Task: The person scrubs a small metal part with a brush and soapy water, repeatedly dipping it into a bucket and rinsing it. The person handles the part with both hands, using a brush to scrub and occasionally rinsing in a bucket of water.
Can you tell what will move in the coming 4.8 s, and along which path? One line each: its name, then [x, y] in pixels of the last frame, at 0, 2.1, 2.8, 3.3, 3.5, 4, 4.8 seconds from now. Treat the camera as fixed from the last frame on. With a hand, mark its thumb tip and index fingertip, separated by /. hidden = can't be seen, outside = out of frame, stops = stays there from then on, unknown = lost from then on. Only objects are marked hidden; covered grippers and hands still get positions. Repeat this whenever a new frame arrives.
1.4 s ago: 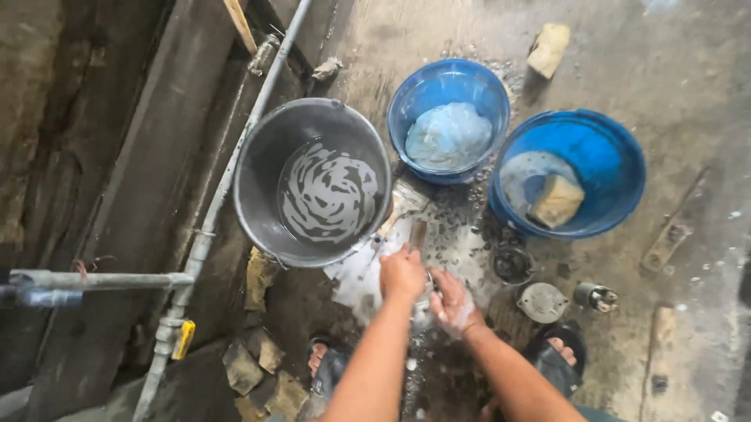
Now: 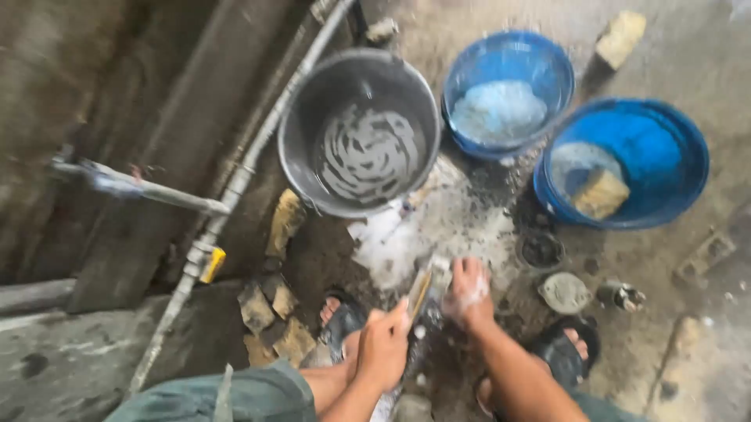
wooden-handled scrub brush: [420, 291] [429, 243] [459, 230] [463, 213] [452, 205] [461, 188] [480, 90]
small round metal housing: [441, 285] [457, 263] [477, 242] [474, 233] [470, 239] [469, 247] [466, 261]
left hand: [404, 317]/[406, 303] [416, 265]/[414, 254] [448, 244]/[443, 234] [454, 230]/[449, 224] [442, 217]/[436, 210] [457, 225]/[442, 192] [464, 117]/[457, 106]
right hand: [447, 300]/[453, 268] [475, 226]/[458, 246] [463, 259]/[493, 213] [467, 252]/[492, 214] [468, 253]/[486, 214] [459, 258]/[464, 241] [454, 288]/[478, 237]

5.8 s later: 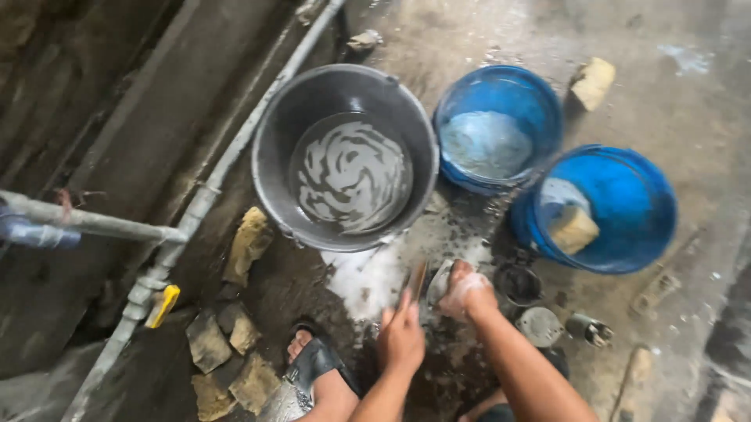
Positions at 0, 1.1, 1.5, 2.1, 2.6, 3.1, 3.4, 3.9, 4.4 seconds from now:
wooden-handled scrub brush: [418, 282] [418, 285] [433, 284] [455, 262] [454, 271] [418, 264] [437, 296] [429, 305] [432, 294]
small round metal housing: [440, 285] [439, 285] [454, 283] [458, 288] [459, 282] [451, 288] [466, 292] [451, 303] [449, 304]
left hand: [415, 310]/[411, 294] [409, 305]/[410, 292] [421, 312]/[420, 294] [446, 281]/[448, 271] [450, 299]/[440, 282] [414, 284]/[408, 270] [430, 324]/[420, 303] [431, 335]/[416, 310] [432, 323]/[419, 303]
right hand: [439, 309]/[459, 273] [430, 299]/[458, 266] [436, 309]/[463, 270] [440, 309]/[463, 275] [445, 312]/[465, 273] [451, 310]/[465, 263] [447, 312]/[498, 261] [445, 330]/[469, 283] [448, 331]/[463, 301]

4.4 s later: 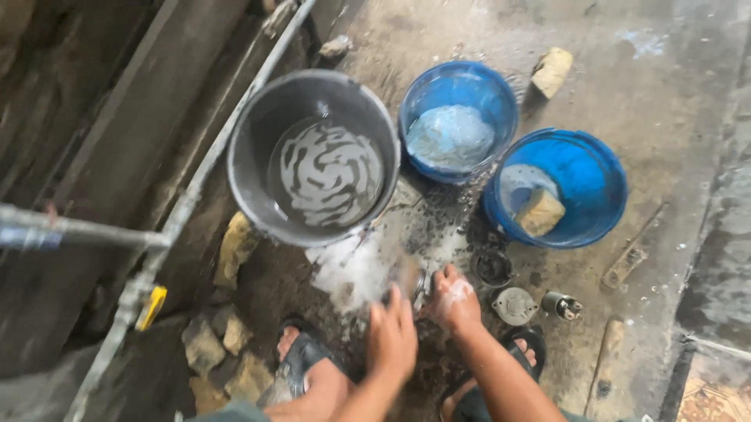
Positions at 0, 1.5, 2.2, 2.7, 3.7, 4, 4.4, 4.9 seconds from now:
wooden-handled scrub brush: [406, 279] [412, 275] [425, 237] [438, 222] [394, 278] [403, 287] [444, 272] [435, 292]
small round metal housing: [425, 288] [428, 273] [429, 263] [433, 250] [421, 298] [433, 290] [455, 271] [453, 275]
left hand: [405, 305]/[395, 288] [413, 304]/[395, 281] [415, 259]/[415, 246] [425, 240]/[422, 230] [419, 279]/[400, 268] [419, 301]/[405, 299] [447, 304]/[442, 292] [425, 310]/[418, 289]
right hand: [425, 314]/[438, 285] [437, 255]/[437, 249] [431, 252]/[431, 242] [434, 250]/[438, 239] [437, 303]/[420, 272] [449, 287]/[457, 266] [446, 300]/[468, 246] [448, 287]/[469, 241]

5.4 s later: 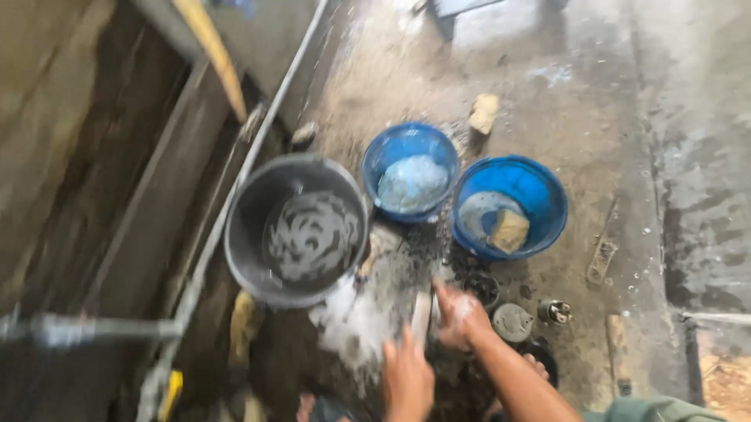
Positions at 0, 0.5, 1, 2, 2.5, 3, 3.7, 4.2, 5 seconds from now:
wooden-handled scrub brush: [420, 318] [419, 328] [394, 307] [375, 308] hidden hidden hidden hidden [356, 330]
yellow sponge: [509, 231] [509, 231] [509, 231] [509, 231] [488, 219] [460, 203] [401, 266] [407, 311] [428, 319]
left hand: [419, 340]/[407, 318] [419, 343]/[409, 322] [401, 341]/[396, 332] [377, 335]/[373, 318] [537, 226]/[536, 208] [467, 200]/[453, 190] [399, 272]/[402, 261] [417, 315]/[415, 293] [420, 327]/[421, 322]
right hand: [442, 327]/[435, 273] [437, 330]/[443, 274] [435, 341]/[431, 288] [432, 326]/[446, 269] unknown

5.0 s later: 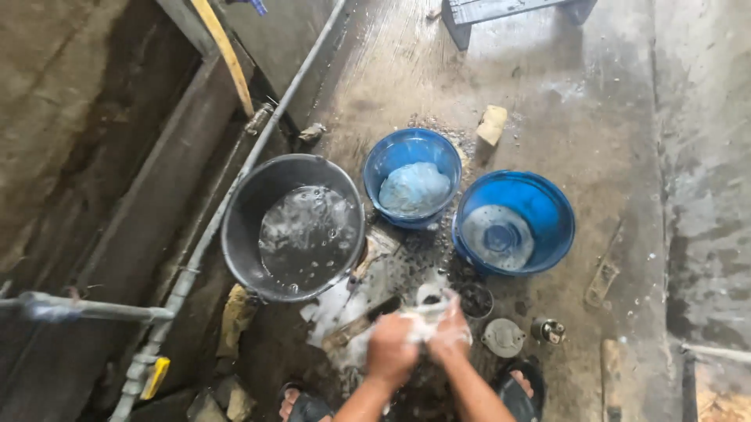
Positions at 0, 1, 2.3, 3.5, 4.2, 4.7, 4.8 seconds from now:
wooden-handled scrub brush: [360, 324] [360, 324] [360, 324] [406, 315] [435, 296] [412, 281] [385, 311]
small round metal housing: [432, 305] [402, 324] [416, 330] [423, 334] [426, 332] [425, 316] [422, 320]
yellow sponge: [417, 327] [397, 321] [319, 318] stops
left hand: [407, 335]/[408, 330] [382, 347]/[392, 338] [357, 343]/[355, 317] [385, 329]/[390, 318] [410, 309]/[414, 298] [398, 305]/[398, 301] [384, 335]/[383, 328]
right hand: [421, 316]/[440, 292] [381, 353]/[394, 300] [423, 357]/[418, 314] [416, 340]/[433, 306] [408, 340]/[440, 310] stops

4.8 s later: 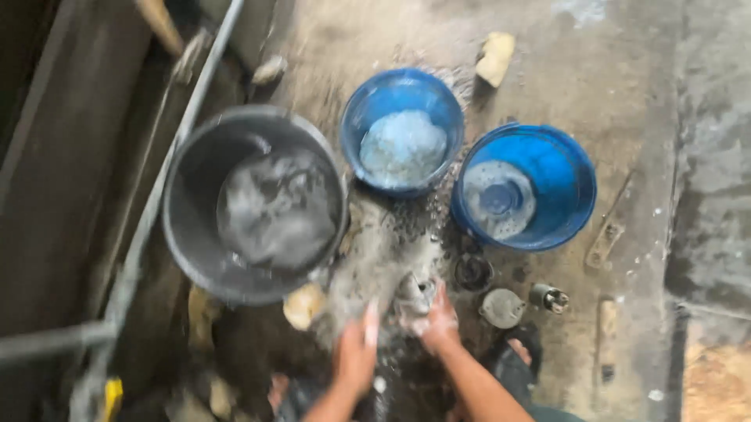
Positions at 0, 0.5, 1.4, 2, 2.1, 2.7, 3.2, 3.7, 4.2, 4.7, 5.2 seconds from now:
wooden-handled scrub brush: [378, 293] [397, 302] [401, 275] [407, 298] [409, 301] [406, 265] [390, 278] [382, 296] [409, 310] [398, 297] [404, 291]
small round metal housing: [418, 294] [416, 287] [416, 296] [425, 293] [422, 294] [425, 271] [413, 298] [409, 298] [422, 298] [419, 303] [416, 297]
left hand: [379, 323]/[377, 312] [379, 327]/[381, 310] [387, 290]/[385, 275] [405, 311]/[409, 310] [407, 313]/[414, 319] [403, 271]/[401, 275] [398, 294]/[387, 281] [395, 317]/[384, 309] [395, 323]/[399, 327] [403, 318]/[395, 305] [403, 318]/[394, 306]
right hand: [406, 322]/[438, 279] [411, 318]/[443, 276] [417, 324]/[428, 274] [426, 317]/[434, 263] [424, 326]/[434, 262] [424, 320]/[434, 263] [425, 310]/[420, 275] [418, 315]/[418, 272] [424, 296]/[422, 260] [428, 302]/[422, 271] [425, 308]/[422, 272]

